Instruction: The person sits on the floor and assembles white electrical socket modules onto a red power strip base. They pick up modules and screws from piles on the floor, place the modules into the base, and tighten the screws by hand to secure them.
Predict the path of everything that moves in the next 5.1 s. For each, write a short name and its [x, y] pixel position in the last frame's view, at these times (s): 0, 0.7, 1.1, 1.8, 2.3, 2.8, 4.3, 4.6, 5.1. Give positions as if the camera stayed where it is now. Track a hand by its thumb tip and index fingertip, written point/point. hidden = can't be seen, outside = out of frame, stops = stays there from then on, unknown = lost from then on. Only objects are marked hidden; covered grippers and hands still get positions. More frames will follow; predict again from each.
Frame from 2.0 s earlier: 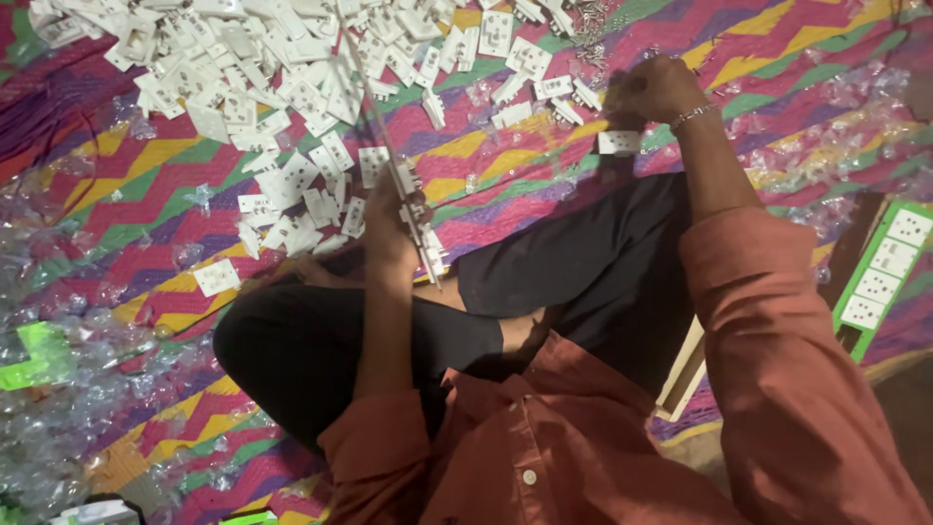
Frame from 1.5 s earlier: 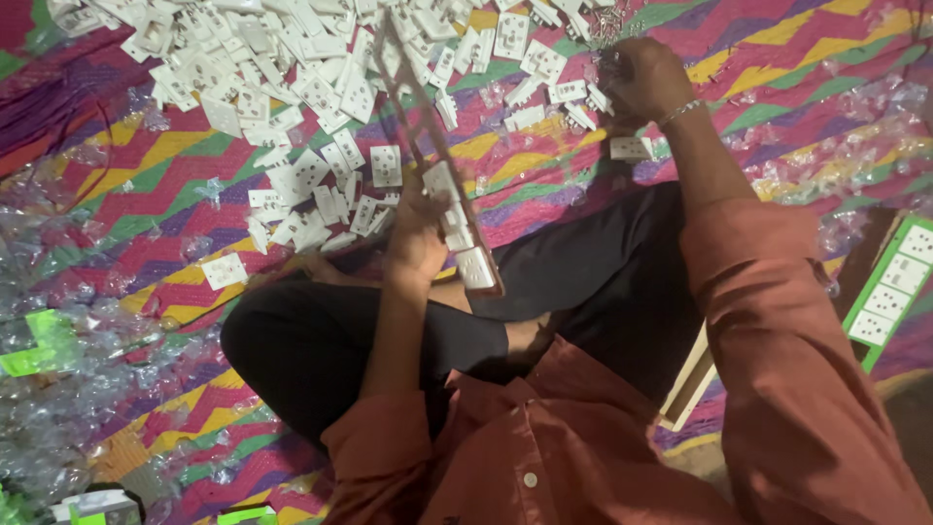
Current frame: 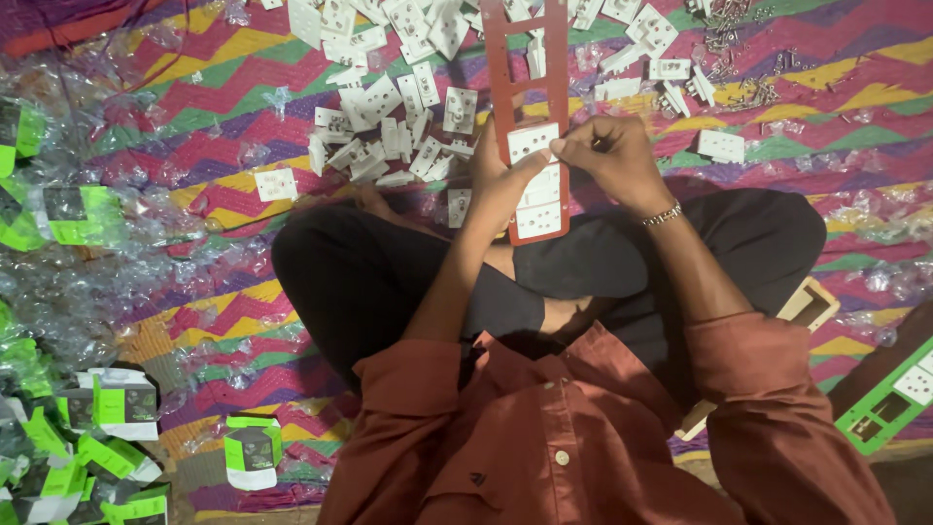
red power strip plate with white sockets: [532, 117] [520, 112] [500, 102] [551, 152] [549, 214] [553, 181] [597, 189] [598, 190] [598, 201]
left hand: [543, 156]/[522, 101] [540, 137]/[517, 109] [507, 122]/[506, 108] [561, 154]/[568, 148] [545, 232]/[557, 227] [538, 181]/[561, 174] [584, 193]/[599, 192] [590, 196]/[604, 191] [591, 208]/[599, 192]
right hand: [561, 145]/[566, 153] [571, 140]/[553, 127] [716, 75]/[720, 81] [807, 69]/[816, 69] [783, 170]/[803, 163] [611, 197]/[609, 189] [617, 206]/[615, 201] [621, 204]/[619, 201] [620, 212]/[619, 212]

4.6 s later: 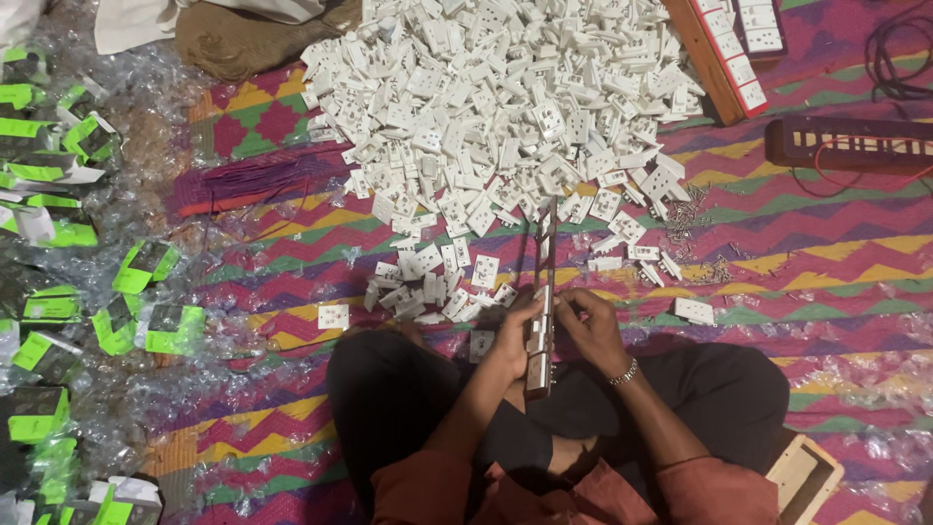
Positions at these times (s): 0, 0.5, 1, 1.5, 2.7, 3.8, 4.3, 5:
red power strip plate with white sockets: [544, 295] [543, 302] [534, 302] [528, 302] [530, 310] [560, 320] [553, 319] [547, 320]
left hand: [539, 300]/[553, 300] [539, 308]/[549, 300] [529, 313]/[545, 318] [522, 311]/[536, 319] [525, 318]/[536, 319] [563, 367]/[556, 317] [549, 358]/[547, 322] [543, 361]/[543, 326]
right hand: [558, 303]/[558, 302] [557, 308]/[558, 310] [548, 320]/[549, 312] [541, 320]/[542, 314] [544, 324]/[545, 319] [563, 338]/[571, 332] [558, 332]/[561, 327] [557, 333]/[555, 330]

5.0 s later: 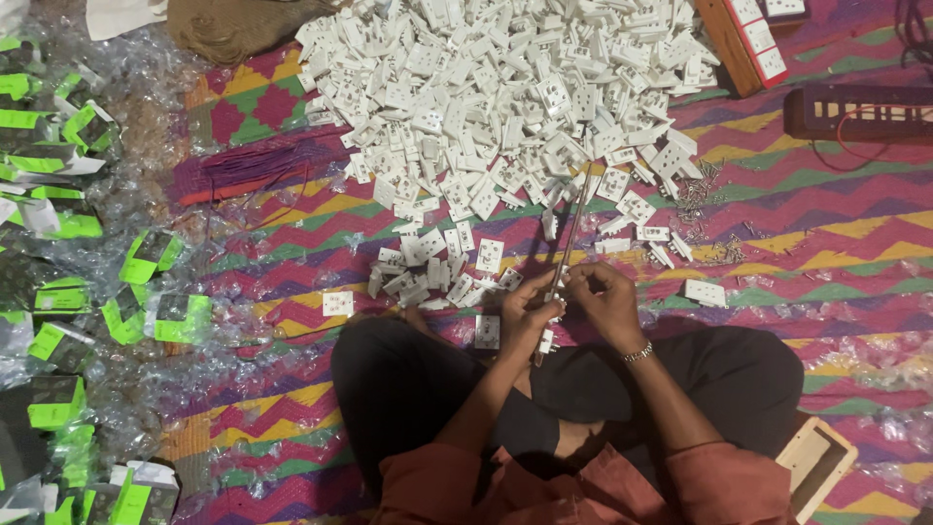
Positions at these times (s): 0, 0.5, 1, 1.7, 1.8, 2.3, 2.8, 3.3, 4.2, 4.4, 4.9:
left hand: [559, 305]/[558, 271] [556, 299]/[557, 265] [553, 295]/[554, 265] [557, 299]/[561, 264] [557, 300]/[563, 265] [560, 306]/[564, 270] [551, 310]/[555, 274] [543, 307]/[547, 273] [538, 304]/[537, 277] [533, 312]/[533, 285] [540, 315]/[542, 283]

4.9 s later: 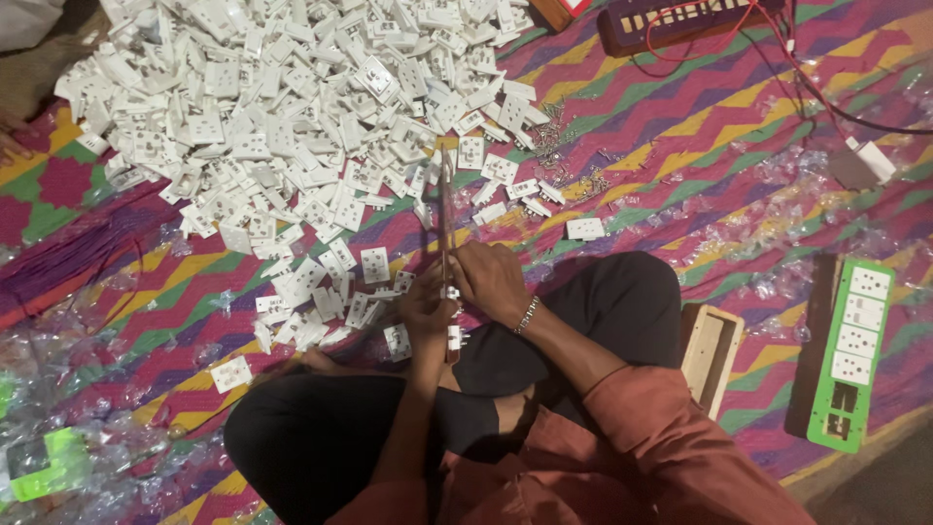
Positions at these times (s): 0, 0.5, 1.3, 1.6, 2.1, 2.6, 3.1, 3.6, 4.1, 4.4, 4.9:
right hand: [450, 261]/[459, 261] [454, 266]/[465, 268] [458, 283]/[457, 272] [454, 278]/[458, 271] [463, 267]/[471, 270] [451, 278]/[449, 269] stops

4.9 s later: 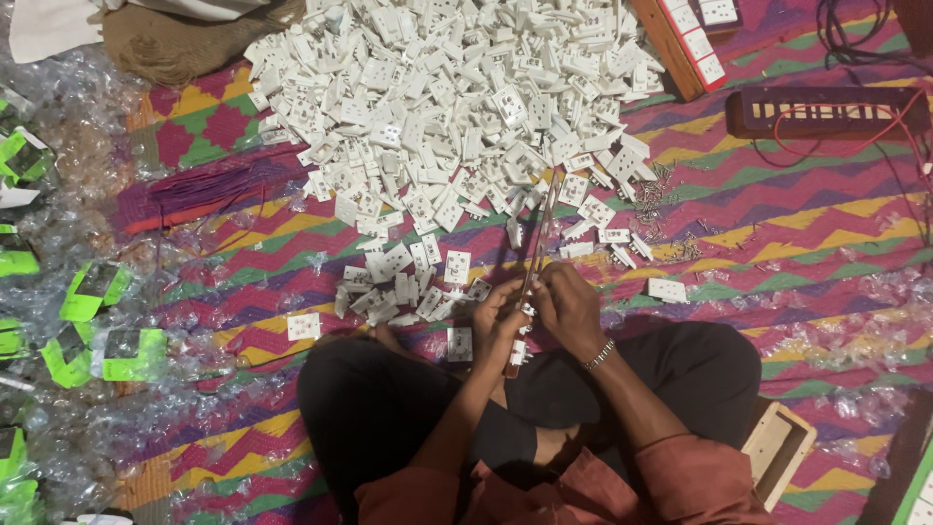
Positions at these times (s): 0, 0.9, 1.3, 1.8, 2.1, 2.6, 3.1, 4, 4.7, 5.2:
red power strip plate with white sockets: [531, 271] [525, 275] [527, 274] [530, 274] [532, 275] [521, 271] [520, 264] [521, 256] [522, 237] [522, 231]
left hand: [523, 313]/[526, 282] [515, 312]/[518, 282] [517, 315]/[520, 283] [520, 318]/[523, 286] [521, 321]/[524, 287] [510, 311]/[513, 280] [513, 307]/[513, 274] [510, 297]/[512, 267] [518, 289]/[522, 251] [512, 288]/[482, 225]
right hand: [536, 282]/[544, 281] [531, 286]/[535, 283] [533, 284]/[538, 282] [536, 284]/[539, 283] [538, 282]/[542, 284] [526, 282]/[530, 274] [527, 271]/[531, 275] [525, 260]/[527, 260] [525, 257]/[523, 264] [532, 247]/[519, 243]

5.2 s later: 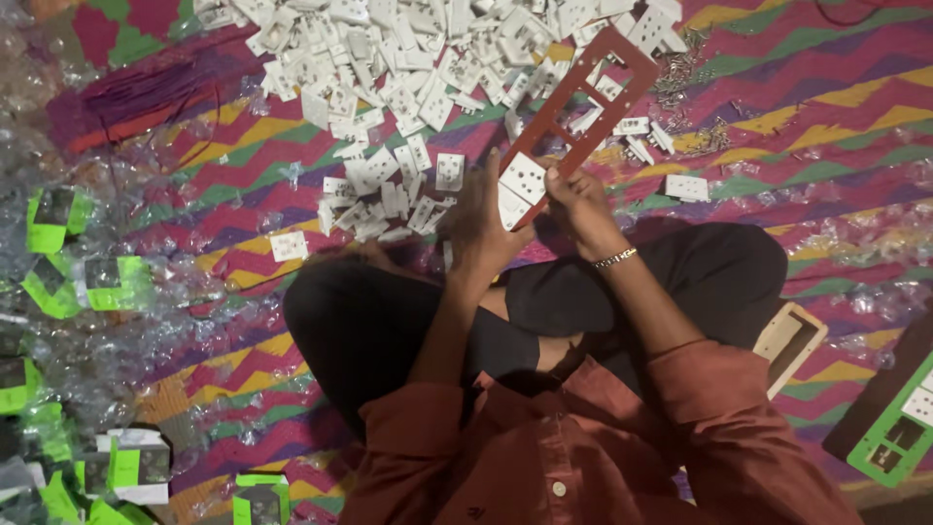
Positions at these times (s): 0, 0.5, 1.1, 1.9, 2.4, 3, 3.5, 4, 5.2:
red power strip plate with white sockets: [539, 153] [539, 154] [534, 157] [458, 133] [480, 136] [478, 145] [477, 149] [480, 152] [484, 165]
white socket module: [633, 125] [633, 125] [633, 125] [633, 125] [572, 119] [569, 117] [612, 113] [599, 118] [515, 151]
left hand: [529, 223]/[492, 151] [526, 218]/[497, 157] [525, 217]/[489, 158] [479, 194]/[410, 151] [489, 199]/[441, 143] [489, 212]/[441, 155] [489, 215]/[439, 157] [492, 219]/[441, 162] [481, 224]/[442, 165]
right hand: [551, 172]/[535, 166] [554, 171]/[539, 171] [541, 183]/[531, 178] [589, 114]/[601, 75] [567, 130]/[578, 118] [558, 132]/[572, 88] [626, 84]/[588, 83] [588, 107]/[586, 100] [514, 160]/[517, 157]

